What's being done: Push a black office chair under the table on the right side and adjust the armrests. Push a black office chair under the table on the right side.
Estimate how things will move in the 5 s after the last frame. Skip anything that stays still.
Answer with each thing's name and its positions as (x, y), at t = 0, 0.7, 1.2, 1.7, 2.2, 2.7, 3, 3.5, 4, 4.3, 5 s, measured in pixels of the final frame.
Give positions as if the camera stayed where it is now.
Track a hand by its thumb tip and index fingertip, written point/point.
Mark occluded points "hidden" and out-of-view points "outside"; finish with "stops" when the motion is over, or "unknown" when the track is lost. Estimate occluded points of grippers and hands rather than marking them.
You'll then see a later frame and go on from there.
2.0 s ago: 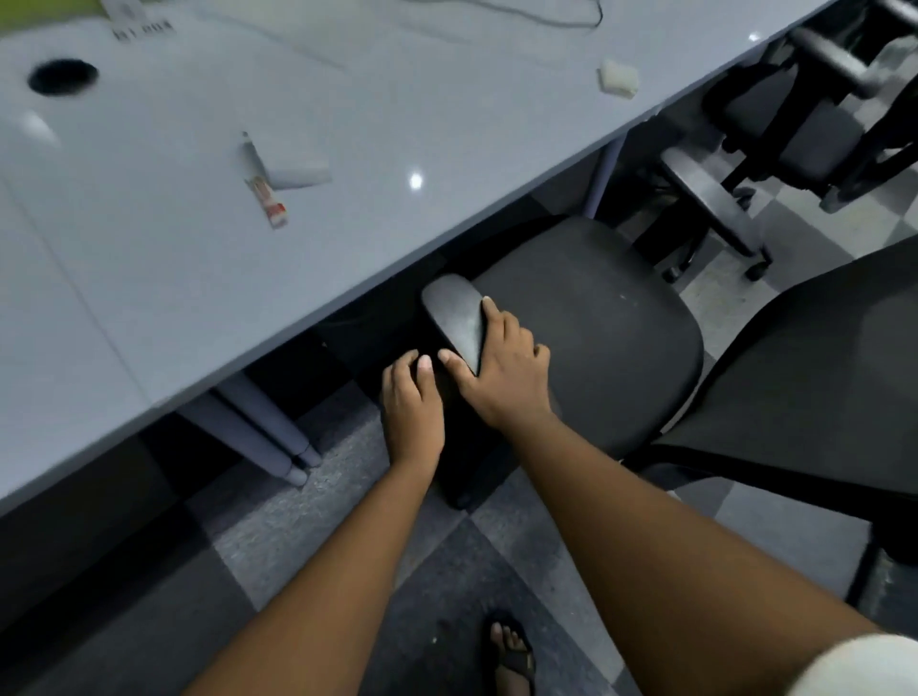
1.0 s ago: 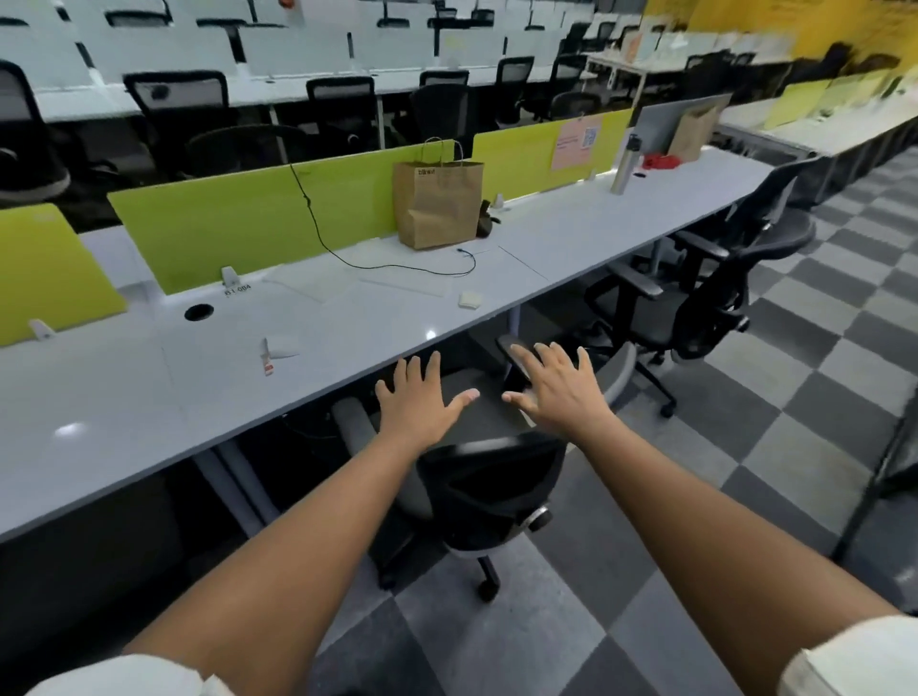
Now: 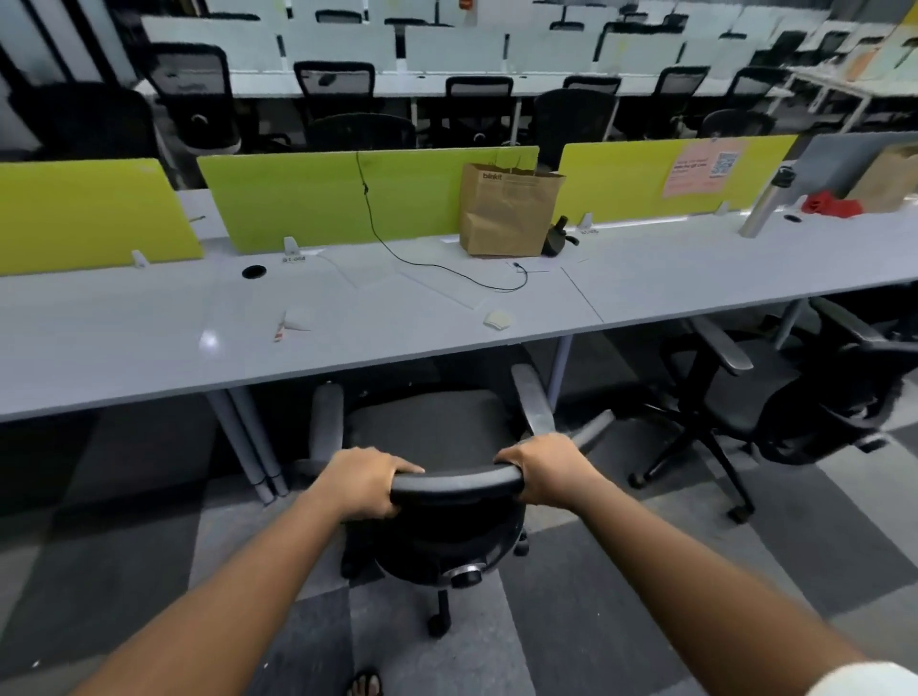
black mesh office chair: (445, 495) (428, 440) (419, 415) (421, 418) (430, 416) stops
left hand: (402, 508)/(428, 468) (374, 390)/(399, 368) (359, 349)/(381, 335) (360, 367)/(366, 320) (186, 434)/(106, 384) outside unknown
right hand: (517, 491)/(502, 469) (476, 380)/(457, 368) (455, 339)/(440, 326) (454, 357)/(441, 335) (259, 387)/(244, 329) outside outside outside unknown

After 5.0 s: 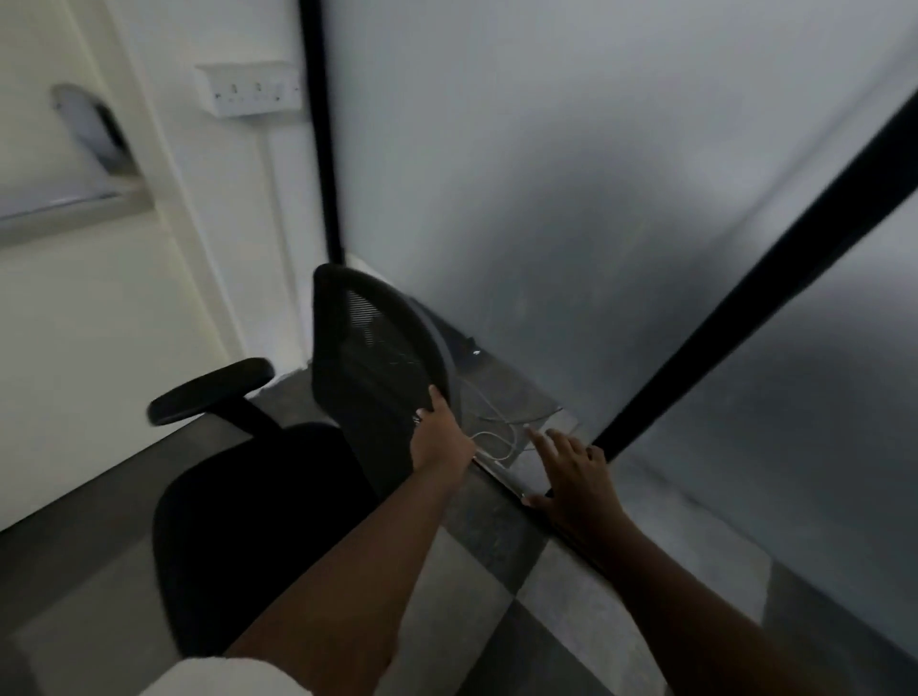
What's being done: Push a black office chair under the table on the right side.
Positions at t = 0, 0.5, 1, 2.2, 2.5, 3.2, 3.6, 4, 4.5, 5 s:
black mesh office chair: (316, 474) (327, 496) (287, 544) outside outside outside outside outside outside outside
left hand: (466, 441)/(427, 387) (361, 631)/(362, 562) (225, 693)/(217, 679) outside unknown
right hand: (523, 499)/(533, 423) (469, 471)/(433, 441) (386, 568)/(351, 569) outside outside unknown

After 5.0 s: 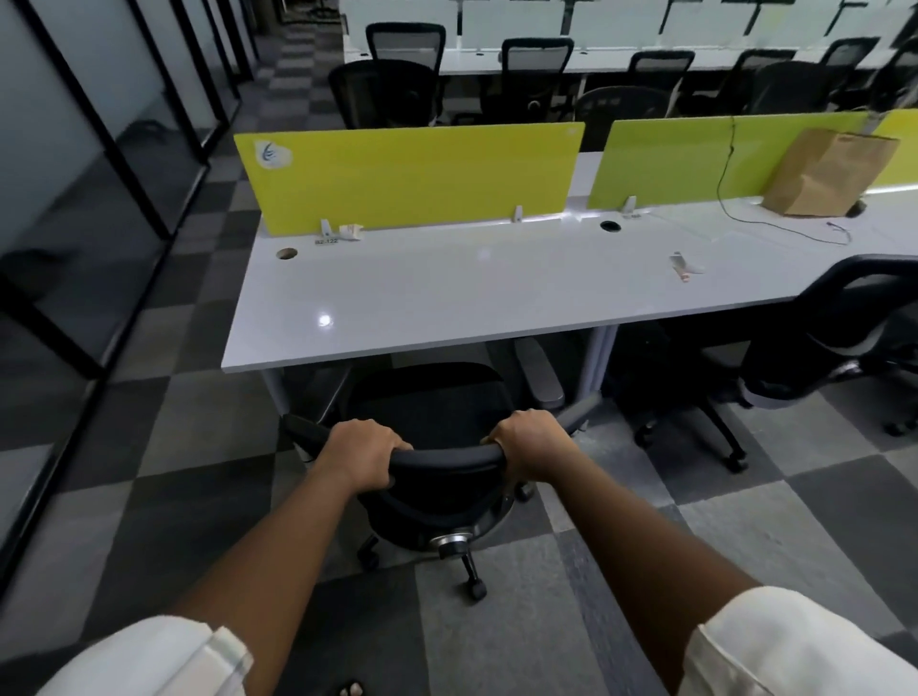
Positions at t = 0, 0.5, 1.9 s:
black mesh office chair: (438, 466) (430, 450) (419, 416)
left hand: (390, 473)/(415, 450) (410, 451)/(434, 430) (392, 409)/(391, 388)
right hand: (505, 461)/(486, 450) (511, 436)/(490, 420) (483, 400)/(480, 388)

